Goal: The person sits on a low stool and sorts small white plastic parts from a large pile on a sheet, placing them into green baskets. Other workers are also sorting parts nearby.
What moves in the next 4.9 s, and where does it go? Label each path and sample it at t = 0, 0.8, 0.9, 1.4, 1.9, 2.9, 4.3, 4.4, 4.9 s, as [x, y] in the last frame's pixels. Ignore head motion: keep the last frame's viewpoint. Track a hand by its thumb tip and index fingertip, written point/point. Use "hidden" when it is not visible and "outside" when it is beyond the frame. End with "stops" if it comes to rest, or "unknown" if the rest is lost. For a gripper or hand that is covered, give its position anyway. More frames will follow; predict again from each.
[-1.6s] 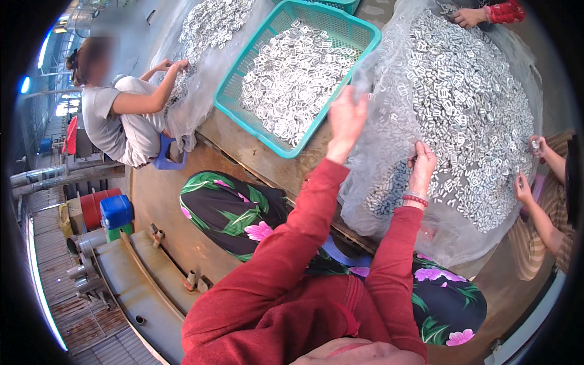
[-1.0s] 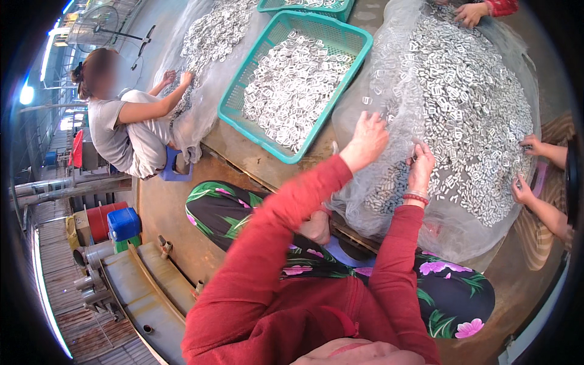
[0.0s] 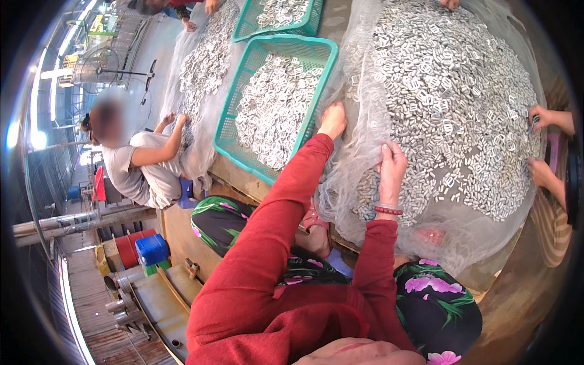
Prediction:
white mesh net sheet: [367, 137] [256, 229] [256, 229] [256, 229] [333, 110] [343, 132] stops
single white plastic buckle: [338, 108] [222, 120] hidden hidden hidden hidden hidden hidden hidden
handful of white plastic buckles: hidden hidden hidden hidden hidden [404, 142] [385, 152] [384, 147] [387, 148]
handful of white plastic buckles: hidden hidden hidden hidden hidden hidden [434, 186] [441, 185] [421, 176]
left hand: [347, 114]/[343, 107] [255, 94]/[244, 86] [260, 79]/[275, 72] [241, 74]/[254, 68] [376, 109]/[375, 115] [406, 145]/[401, 138] [392, 160]/[390, 154] [392, 159]/[389, 152] [395, 157]/[394, 145]
right hand: [386, 147]/[382, 143] [321, 131]/[294, 104] [325, 113]/[299, 85] [498, 129]/[487, 58] [470, 140]/[466, 112] [425, 175]/[439, 154] [428, 184]/[429, 180] [435, 180]/[437, 175] [418, 176]/[416, 166]

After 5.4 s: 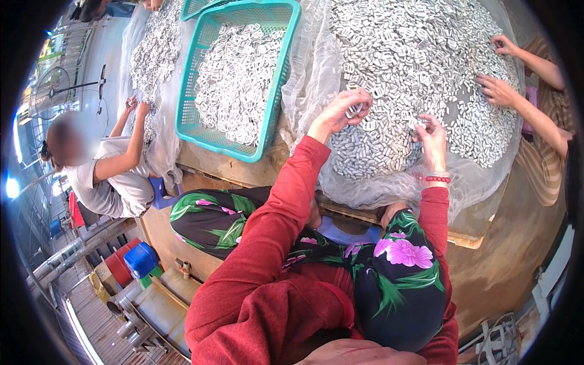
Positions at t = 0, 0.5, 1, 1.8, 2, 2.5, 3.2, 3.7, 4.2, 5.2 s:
handful of white plastic buckles: [354, 109] [362, 109] [357, 99] [356, 99] [367, 102] [367, 105] [362, 106] [370, 97] [354, 81] [366, 96]
handful of white plastic buckles: [422, 127] [425, 129] [422, 125] [437, 147] [421, 156] [418, 154] [432, 134] [439, 138] [424, 116] [435, 142]
left hand: [367, 101]/[367, 106] [378, 112]/[372, 112] [371, 89]/[377, 86] [360, 84]/[363, 92] [380, 110]/[377, 107] [376, 114]/[374, 109] [367, 107]/[369, 106] [384, 107]/[379, 98] [360, 76]/[358, 70] [383, 96]/[382, 94]
right hand: [417, 126]/[418, 117] [426, 126]/[424, 119] [427, 129]/[423, 111] [433, 138]/[433, 140] [415, 155]/[416, 149] [412, 157]/[417, 148] [431, 120]/[428, 118] [443, 127]/[442, 127] [419, 116]/[425, 107] [444, 128]/[435, 126]

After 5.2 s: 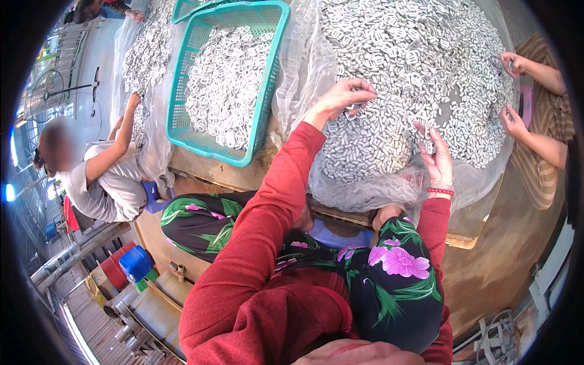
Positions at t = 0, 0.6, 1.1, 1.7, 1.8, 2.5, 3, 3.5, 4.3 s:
handful of white plastic buckles: [356, 99] [373, 113] [373, 111] [374, 117] [374, 121] [327, 114] [344, 107] [341, 107] [337, 85]
handful of white plastic buckles: [427, 144] [412, 142] [402, 146] [410, 146] [413, 146] [413, 136] [437, 151] [418, 119] [447, 146]
left hand: [372, 99]/[372, 96] [390, 103]/[391, 106] [390, 112]/[390, 109] [390, 118]/[390, 115] [388, 119]/[390, 118] [332, 128]/[333, 122] [343, 89]/[356, 99] [350, 120]/[349, 110] [344, 91]/[335, 82]
right hand: [436, 130]/[426, 128] [422, 125]/[411, 126] [397, 131]/[393, 133] [406, 130]/[404, 130] [412, 128]/[410, 126] [405, 135]/[410, 124] [448, 145]/[440, 140] [413, 122]/[418, 116] [458, 132]/[449, 134]

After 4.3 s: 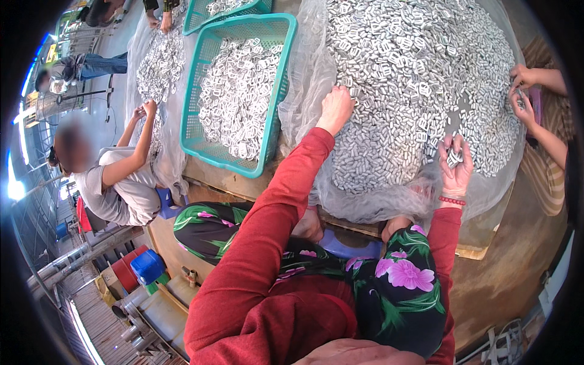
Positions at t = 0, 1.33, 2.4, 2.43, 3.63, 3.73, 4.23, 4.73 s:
handful of white plastic buckles: [345, 96] [214, 74] hidden hidden hidden hidden hidden hidden
handful of white plastic buckles: hidden hidden [348, 119] [347, 120] [357, 109] [356, 112] [358, 108] [362, 111]
handful of white plastic buckles: hidden hidden [409, 139] [410, 140] [419, 146] [421, 148] [414, 136] [425, 137]
left hand: [352, 101]/[344, 93] [221, 63]/[208, 63] [356, 110]/[356, 117] [353, 106]/[357, 116] [365, 118]/[358, 107] [366, 122]/[356, 110] [362, 98]/[364, 104] [374, 113]/[366, 107]
right hand: [465, 141]/[455, 144] [458, 127]/[472, 113] [414, 132]/[410, 128] [417, 132]/[412, 126] [418, 133]/[417, 140] [425, 133]/[420, 142] [407, 121]/[402, 120] [425, 146]/[426, 125]

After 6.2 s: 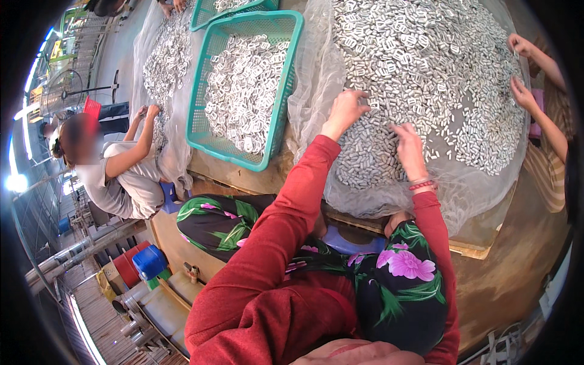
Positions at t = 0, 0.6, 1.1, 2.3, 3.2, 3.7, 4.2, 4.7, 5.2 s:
handful of white plastic buckles: [356, 102] [363, 110] [361, 116] [362, 127] [226, 99] hidden hidden hidden hidden
handful of white plastic buckles: [401, 137] [417, 148] [391, 145] [422, 133] hidden hidden hidden hidden hidden
handful of white plastic buckles: hidden hidden hidden hidden hidden hidden hidden [404, 134] [403, 122]
left hand: [368, 109]/[365, 95] [378, 114]/[383, 99] [373, 131]/[393, 116] [367, 112]/[378, 122] [230, 87]/[222, 90] [422, 129]/[429, 109] [403, 149]/[406, 135] [382, 132]/[380, 123] [392, 120]/[388, 117]
right hand: [400, 140]/[393, 124] [415, 131]/[410, 125] [382, 145]/[376, 145] [423, 119]/[420, 117] [411, 144]/[411, 129] [443, 114]/[457, 107] [410, 138]/[415, 129] [401, 129]/[398, 124] [399, 114]/[396, 105]

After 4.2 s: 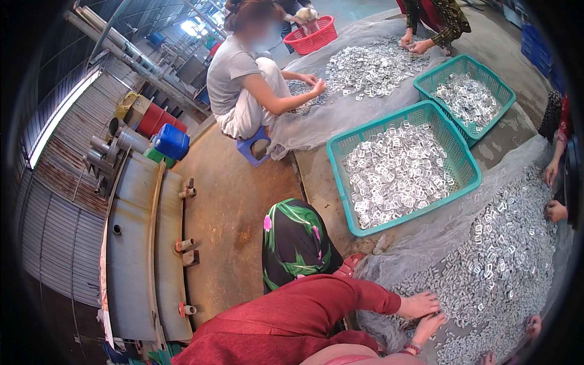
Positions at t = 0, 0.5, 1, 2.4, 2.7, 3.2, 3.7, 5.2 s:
handful of white plastic buckles: hidden [437, 310] [446, 304] [427, 316] [437, 312] [434, 297] [457, 227] hidden
left hand: [424, 315]/[435, 310] [432, 297]/[437, 290] [445, 297]/[444, 293] [442, 305]/[446, 302] [441, 307]/[446, 304] [449, 281]/[448, 299] [463, 238]/[468, 227] [449, 270]/[452, 272]
right hand: [433, 313]/[441, 311] [440, 306]/[442, 301] [451, 298]/[454, 291] [430, 311]/[432, 308] [442, 315]/[446, 304] [459, 319]/[467, 312] [439, 307]/[453, 306] [453, 341]/[456, 335]

